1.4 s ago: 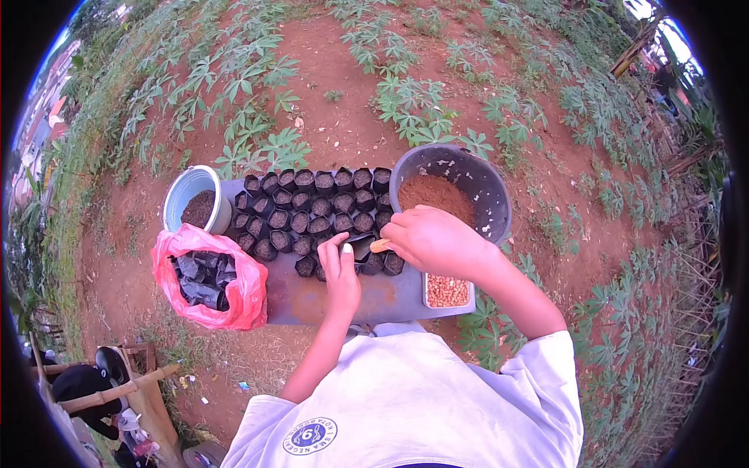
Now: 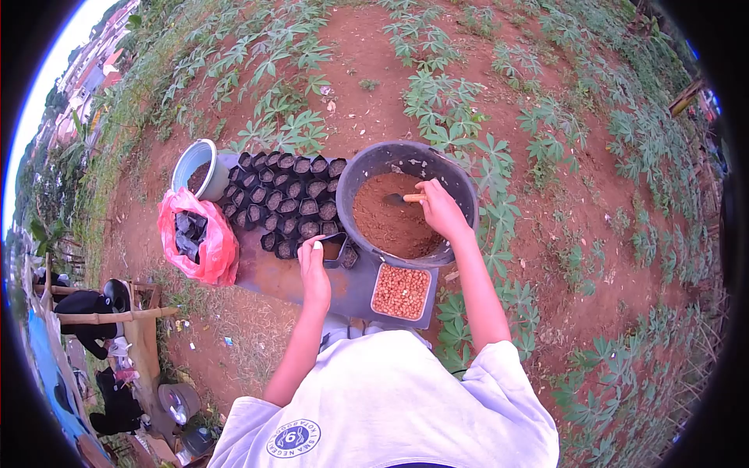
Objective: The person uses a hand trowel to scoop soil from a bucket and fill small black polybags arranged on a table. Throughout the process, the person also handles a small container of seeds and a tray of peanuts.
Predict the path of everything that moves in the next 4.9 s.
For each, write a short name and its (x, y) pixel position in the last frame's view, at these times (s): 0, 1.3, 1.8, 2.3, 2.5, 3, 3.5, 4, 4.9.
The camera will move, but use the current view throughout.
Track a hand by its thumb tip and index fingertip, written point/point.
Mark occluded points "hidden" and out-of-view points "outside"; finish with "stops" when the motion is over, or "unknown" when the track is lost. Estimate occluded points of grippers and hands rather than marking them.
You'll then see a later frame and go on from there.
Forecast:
hand trowel with wooden handle: (405, 199) (401, 192) (406, 212) (402, 209) (403, 211) (415, 206) (416, 243) (362, 261) (228, 278)
small black polybag: (332, 249) (328, 230) (324, 236) (321, 239) (322, 240) (325, 251) (350, 259) (340, 259) (252, 272)
left hand: (315, 244)/(323, 238) (310, 225)/(320, 220) (307, 230)/(318, 225) (301, 234)/(313, 229) (302, 234)/(313, 228) (306, 247)/(316, 241) (332, 255)/(338, 245) (325, 256)/(332, 240) (239, 265)/(247, 253)
right hand: (425, 199)/(421, 187) (428, 204)/(418, 193) (437, 223)/(426, 212) (429, 215)/(421, 211) (431, 215)/(423, 212) (452, 213)/(437, 204) (470, 248)/(447, 231) (411, 269)/(393, 253) (236, 286)/(245, 280)

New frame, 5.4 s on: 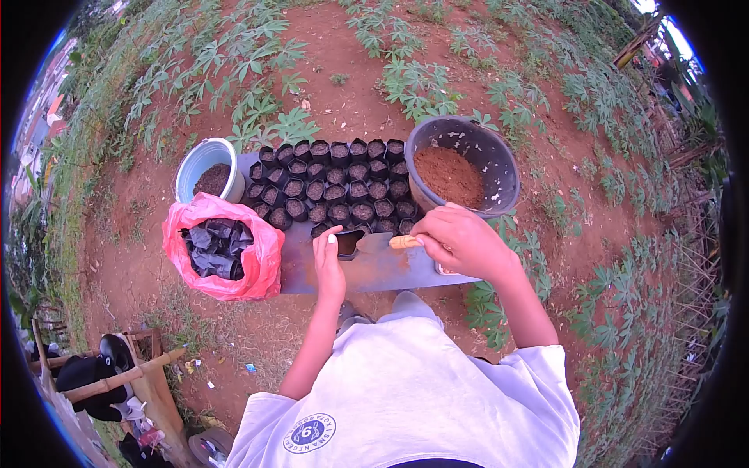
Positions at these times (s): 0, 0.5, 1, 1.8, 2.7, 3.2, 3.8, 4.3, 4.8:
hand trowel with wooden handle: (390, 243) (486, 180) (480, 166) (455, 170) (454, 171) (456, 170) (481, 169) (437, 206) (372, 245)
small black polybag: (348, 245) (384, 201) (408, 210) (425, 222) (430, 219) (420, 214) (421, 211) (380, 226) (350, 249)
left hand: (329, 237)/(340, 230) (365, 189)/(379, 185) (395, 200)/(401, 197) (409, 213)/(415, 208) (416, 207)/(423, 206) (403, 201)/(412, 199) (403, 198)/(412, 196) (365, 220)/(368, 209) (338, 252)/(334, 236)
right hand: (421, 244)/(423, 238) (516, 187)/(510, 185) (496, 166)/(492, 158) (473, 170)/(470, 165) (474, 169)/(469, 165) (474, 168)/(470, 164) (506, 171)/(502, 164) (473, 202)/(469, 195) (405, 243)/(404, 232)

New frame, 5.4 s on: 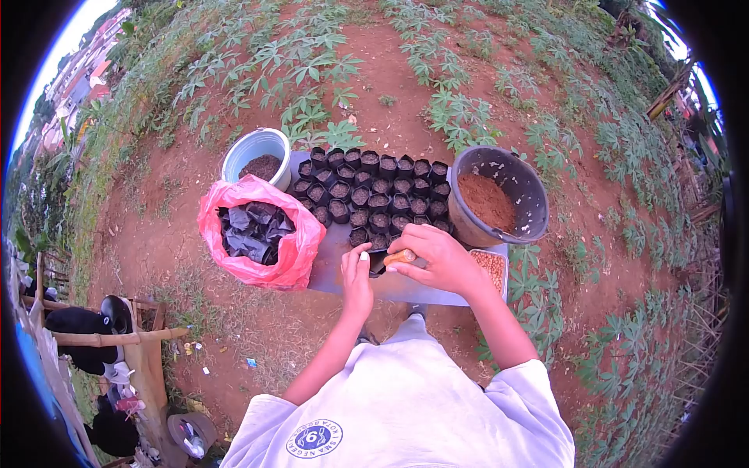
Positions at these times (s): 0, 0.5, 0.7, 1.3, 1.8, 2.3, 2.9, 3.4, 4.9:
hand trowel with wooden handle: (386, 260) (417, 251) (453, 247) (523, 216) (537, 183) (506, 189) (497, 191) (497, 196) (508, 193)
small black polybag: (374, 263) (396, 254) (423, 250) (484, 227) (477, 219) (474, 216) (470, 216) (479, 215) (458, 206)
left hand: (362, 256)/(368, 246) (386, 243)/(394, 237) (414, 236)/(423, 233) (479, 211)/(481, 211) (467, 204)/(470, 206) (464, 200)/(468, 201) (461, 201)/(463, 203) (470, 202)/(472, 203) (447, 193)/(452, 194)
right hand: (395, 271)/(396, 252) (422, 263)/(423, 243) (459, 259)/(458, 243) (531, 231)/(528, 214) (548, 192)/(547, 176) (517, 193)/(512, 185) (513, 194)/(510, 186) (513, 196)/(508, 192) (529, 196)/(521, 193)

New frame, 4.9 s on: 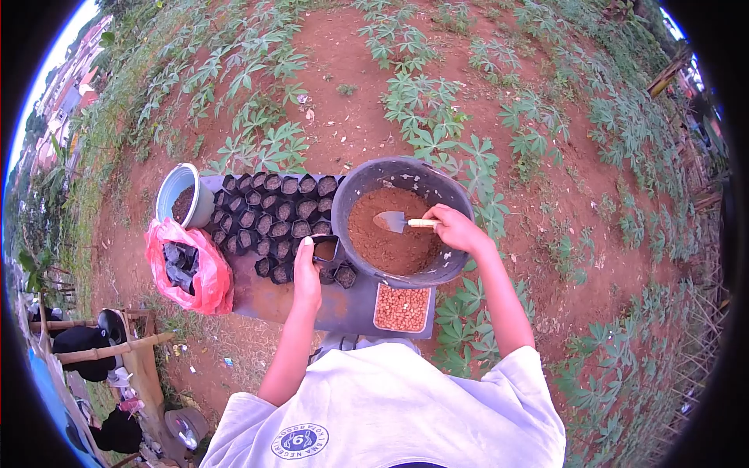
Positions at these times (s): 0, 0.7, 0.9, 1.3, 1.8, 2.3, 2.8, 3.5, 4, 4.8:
hand trowel with wooden handle: (407, 222) (341, 250) (320, 257) (283, 273) (380, 240) (406, 215) (407, 222) (410, 225) stops
small black polybag: (324, 252) (314, 250) (306, 255) (301, 269) (314, 267) (339, 270) (343, 276) (354, 287) (359, 283) (351, 280)
left hand: (304, 240)/(320, 236) (294, 242)/(302, 231) (291, 251)/(295, 238) (288, 264)/(289, 250) (298, 260)/(306, 253) (319, 265)/(327, 255) (324, 273)/(330, 261) (334, 284)/(340, 274) (340, 279)/(347, 268) (332, 277)/(339, 267)
right hand: (439, 225)/(428, 220) (386, 255)/(373, 241) (360, 265)/(349, 254) (304, 283)/(305, 269) (418, 247)/(415, 236) (425, 221)/(420, 208) (426, 229)/(420, 217) (431, 228)/(425, 223) stops

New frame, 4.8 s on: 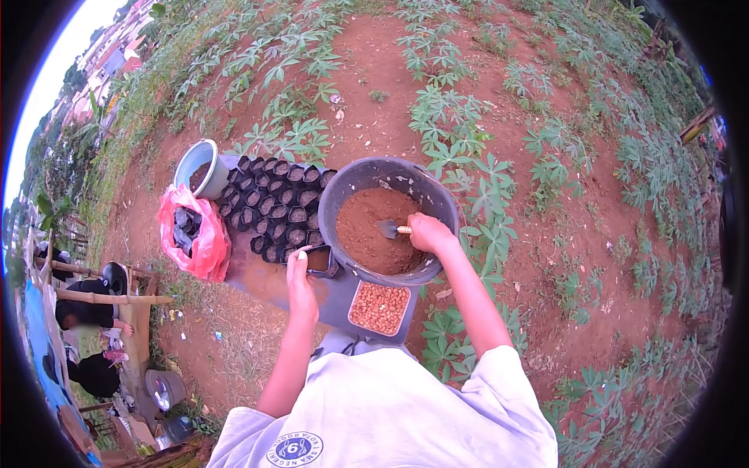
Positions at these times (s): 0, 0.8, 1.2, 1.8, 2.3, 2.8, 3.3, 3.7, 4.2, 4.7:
hand trowel with wooden handle: (397, 229) (391, 236) (392, 237) (378, 220) (316, 219) (293, 233) (259, 228) (269, 232) (347, 226) (391, 238)
small black polybag: (318, 261) (292, 224) (284, 217) (278, 215) (283, 222) (276, 231) (273, 234) (286, 243) (299, 241) (302, 258)
left hand: (300, 254)/(310, 247) (277, 214)/(290, 211) (270, 203)/(284, 203) (264, 205)/(275, 202) (271, 210)/(282, 206) (264, 225)/(270, 216) (264, 230)/(270, 221) (277, 233)/(283, 224) (285, 234)/(292, 228) (286, 253)/(295, 244)
right hand: (415, 232)/(414, 228) (412, 243)/(410, 240) (411, 249)/(408, 244) (402, 237)/(396, 226) (344, 234)/(337, 220) (319, 247)/(314, 233) (272, 243)/(278, 235) (272, 243)/(281, 230) (365, 239)/(373, 229) (398, 253)/(392, 229)

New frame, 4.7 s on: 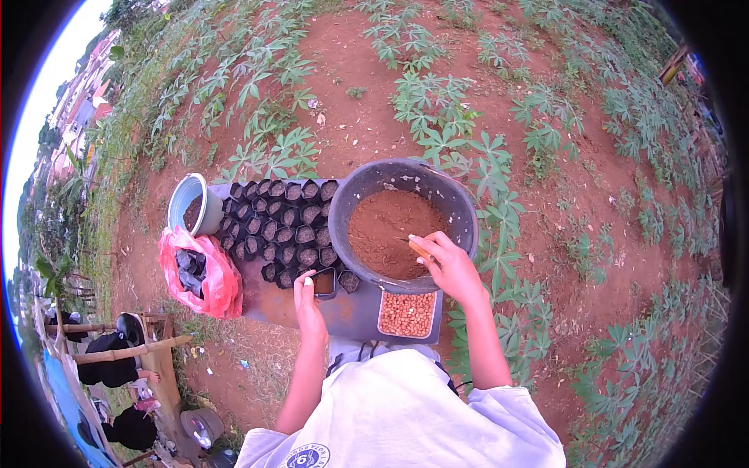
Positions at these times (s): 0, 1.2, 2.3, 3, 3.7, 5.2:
hand trowel with wooden handle: (414, 247) (420, 237) (409, 241) (412, 237) (358, 276) (230, 337)
small black polybag: (324, 284) (330, 287) (332, 293) (320, 297) (306, 284) (260, 316)
left hand: (306, 282)/(313, 271) (310, 286)/(318, 275) (313, 292)/(321, 281) (300, 295)/(308, 285) (289, 275)/(298, 266) (248, 308)/(260, 301)
right hand: (424, 260)/(414, 237) (445, 235)/(438, 230) (431, 235)/(427, 229) (444, 231)/(435, 227) (410, 287)/(391, 270) (240, 344)/(242, 335)

